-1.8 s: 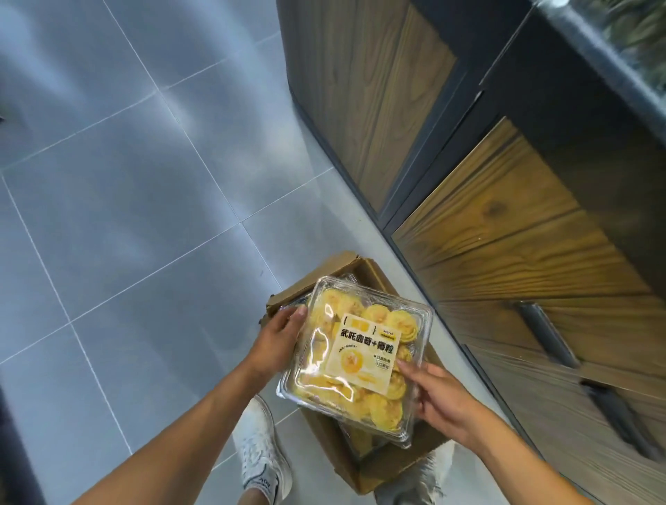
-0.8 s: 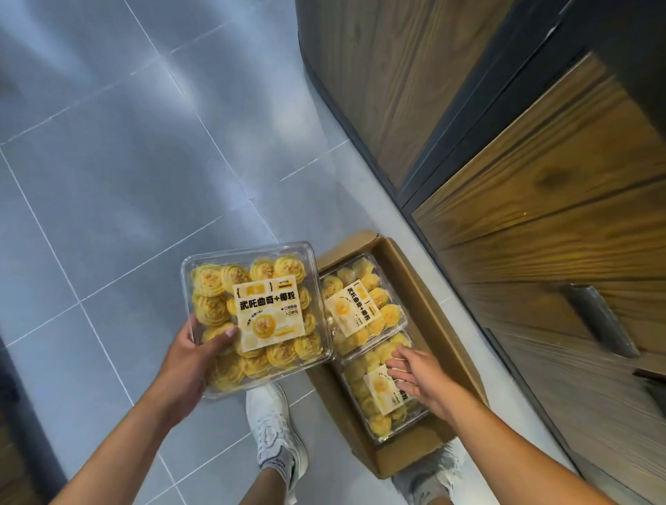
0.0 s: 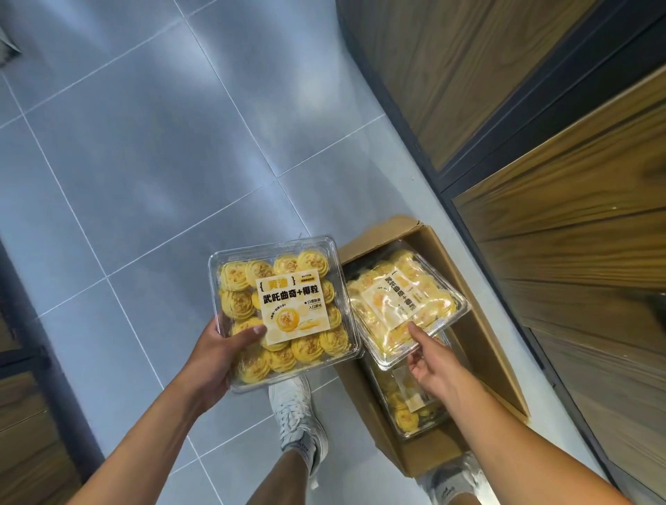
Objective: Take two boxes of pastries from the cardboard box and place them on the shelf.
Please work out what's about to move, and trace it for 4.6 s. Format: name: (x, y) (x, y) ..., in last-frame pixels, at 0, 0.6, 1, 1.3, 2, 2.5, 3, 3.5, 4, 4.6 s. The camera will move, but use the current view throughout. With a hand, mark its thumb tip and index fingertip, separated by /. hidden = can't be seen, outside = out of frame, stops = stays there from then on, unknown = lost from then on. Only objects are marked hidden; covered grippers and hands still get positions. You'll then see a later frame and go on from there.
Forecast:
clear box of yellow coconut cookies: (284, 312) (248, 337) (171, 401) hidden hidden hidden hidden hidden hidden hidden
clear box of yellow coconut cookies: (401, 304) (462, 333) outside hidden hidden hidden hidden hidden hidden hidden
left hand: (265, 329)/(260, 304) (216, 383)/(218, 321) (79, 480)/(80, 389) unknown
right hand: (404, 326)/(408, 334) (493, 370)/(486, 365) outside unknown

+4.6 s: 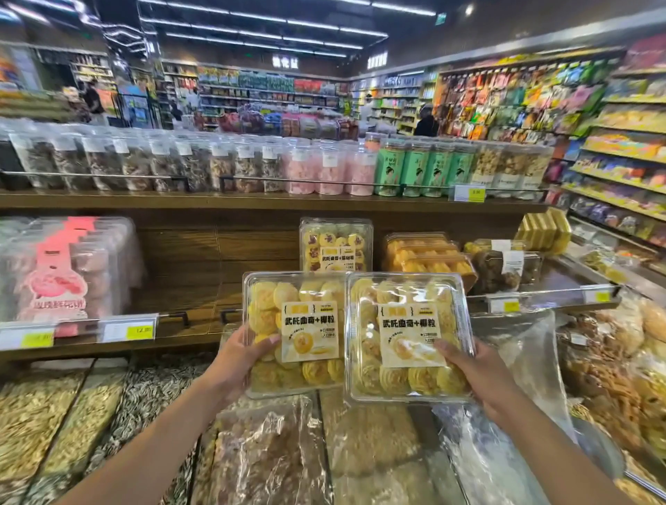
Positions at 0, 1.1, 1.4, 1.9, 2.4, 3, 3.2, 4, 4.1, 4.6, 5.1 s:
clear box of yellow coconut cookies: (302, 333) (326, 267) (327, 271) (326, 273) (331, 233) stops
clear box of yellow coconut cookies: (409, 336) (397, 263) (399, 268) (400, 266) (373, 253) (331, 256) (330, 258) (329, 260) (329, 265) (329, 269) (327, 271)
left hand: (284, 333)/(278, 323) (316, 266)/(309, 259) (323, 270)/(308, 264) (318, 273)/(299, 265) (313, 256)/(314, 255) (299, 274)/(291, 259) (298, 276)/(291, 260) (297, 280)/(289, 269) (296, 284)/(289, 274) (299, 289)/(291, 277) (277, 317)/(263, 282)
right hand: (436, 338)/(438, 335) (415, 266)/(419, 264) (418, 270)/(421, 269) (418, 268)/(422, 264) (388, 257)/(394, 250) (346, 263)/(356, 258) (346, 266)/(359, 258) (350, 271)/(367, 265) (350, 276)/(367, 270) (350, 281)/(364, 268) (344, 310)/(360, 284)

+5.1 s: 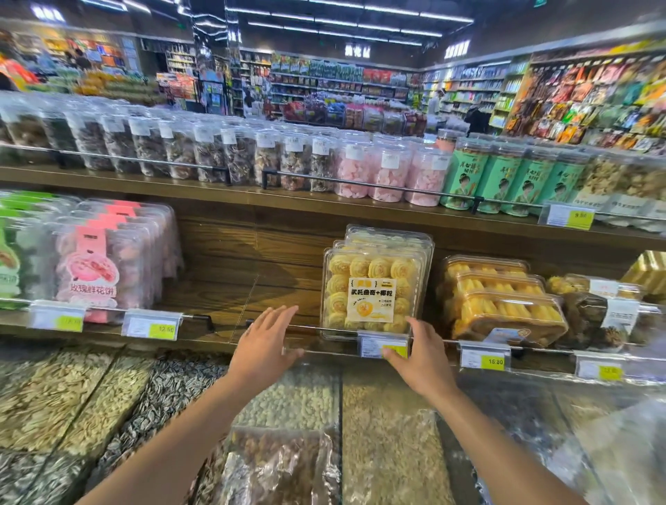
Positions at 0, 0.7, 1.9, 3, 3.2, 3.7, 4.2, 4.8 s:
left hand: (303, 343)/(293, 299) outside/(123, 457) unknown
right hand: (383, 347)/(408, 317) outside/(254, 444) unknown

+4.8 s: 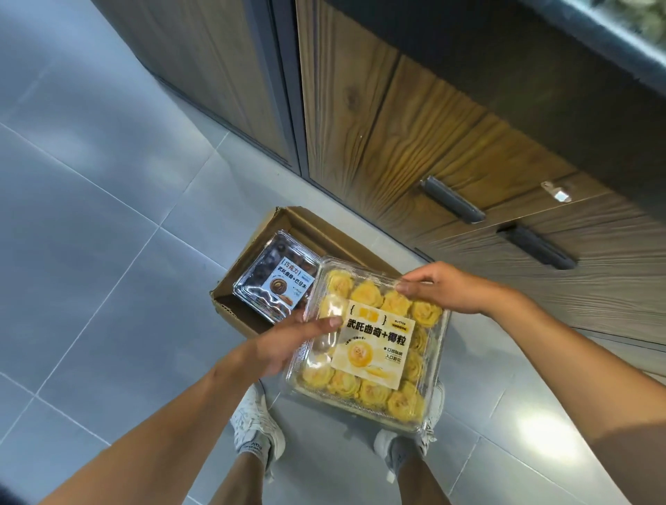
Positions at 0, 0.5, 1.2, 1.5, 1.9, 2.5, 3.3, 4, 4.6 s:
clear box of yellow coconut cookies: (369, 345) (330, 333) (232, 342) (230, 349) (229, 351) (90, 357) hidden hidden hidden
clear box of cranberry-topped cookies: hidden hidden (347, 330) (348, 332) (363, 345) (461, 438) hidden hidden hidden
left hand: (342, 315)/(325, 302) (305, 333)/(301, 314) (219, 345)/(218, 335) (216, 350)/(213, 340) (210, 354)/(209, 343) outside unknown
right hand: (394, 287)/(388, 297) (385, 272)/(378, 275) (370, 323)/(382, 307) (366, 316)/(383, 307) (385, 324)/(397, 319) (631, 368)/(535, 314) unknown

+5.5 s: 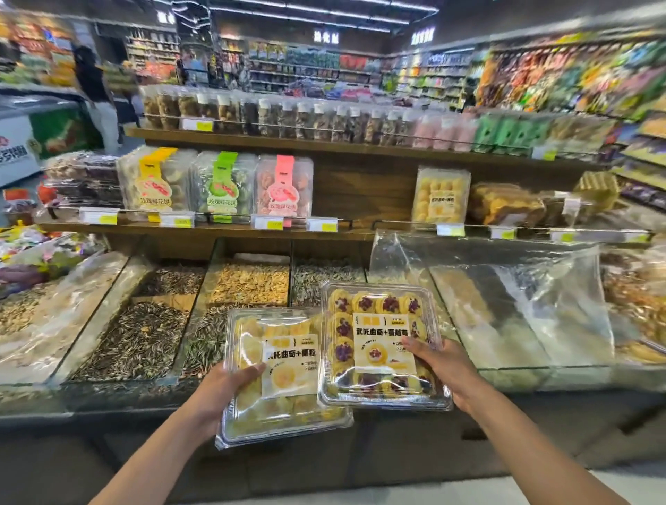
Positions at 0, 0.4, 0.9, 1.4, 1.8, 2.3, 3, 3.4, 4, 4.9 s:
clear box of yellow coconut cookies: (283, 373) (400, 334) (423, 266) (396, 214) (387, 194) (385, 182) (387, 185) (388, 184) (390, 166) (390, 166)
clear box of cranberry-topped cookies: (383, 346) (483, 313) (505, 268) (470, 231) (458, 220) (449, 205) (443, 201) (443, 206) (442, 200) (396, 185)
left hand: (277, 364)/(273, 373) (386, 323)/(363, 324) (409, 265)/(386, 269) (380, 213)/(369, 213) (374, 196)/(366, 195) (372, 184)/(365, 183) (375, 187)/(370, 185) (376, 187)/(365, 182) (367, 187)/(357, 181) (383, 188)/(375, 184)
right hand: (407, 339)/(411, 339) (516, 303)/(520, 306) (533, 262)/(540, 267) (490, 219)/(490, 226) (475, 207)/(477, 215) (463, 196)/(468, 197) (455, 192)/(456, 197) (454, 200)/(456, 198) (453, 193)/(453, 194) (418, 182)/(419, 181)

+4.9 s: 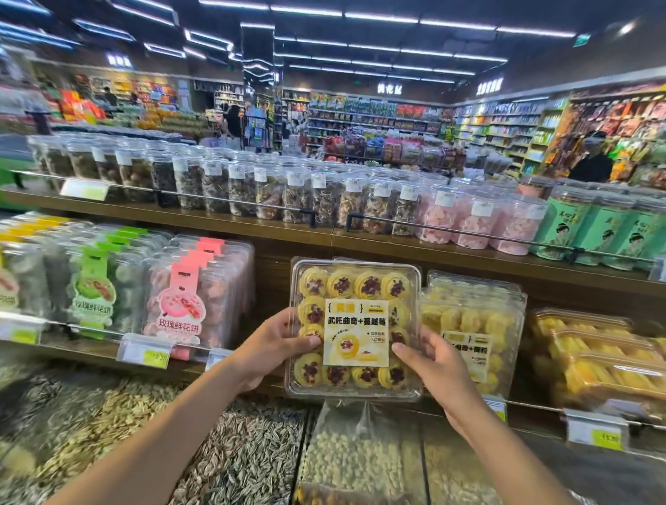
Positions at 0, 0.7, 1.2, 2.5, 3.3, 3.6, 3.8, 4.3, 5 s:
clear box of cranberry-topped cookies: (355, 329) (350, 306) (360, 314) (357, 315) (357, 315) (357, 315) (357, 315) hidden hidden
left hand: (317, 342)/(315, 321) (324, 314)/(323, 299) (335, 318)/(328, 303) (314, 398)/(311, 351) outside outside unknown
right hand: (391, 341)/(405, 323) (427, 350)/(431, 337) (430, 356)/(435, 342) (390, 438)/(403, 404) outside outside outside unknown

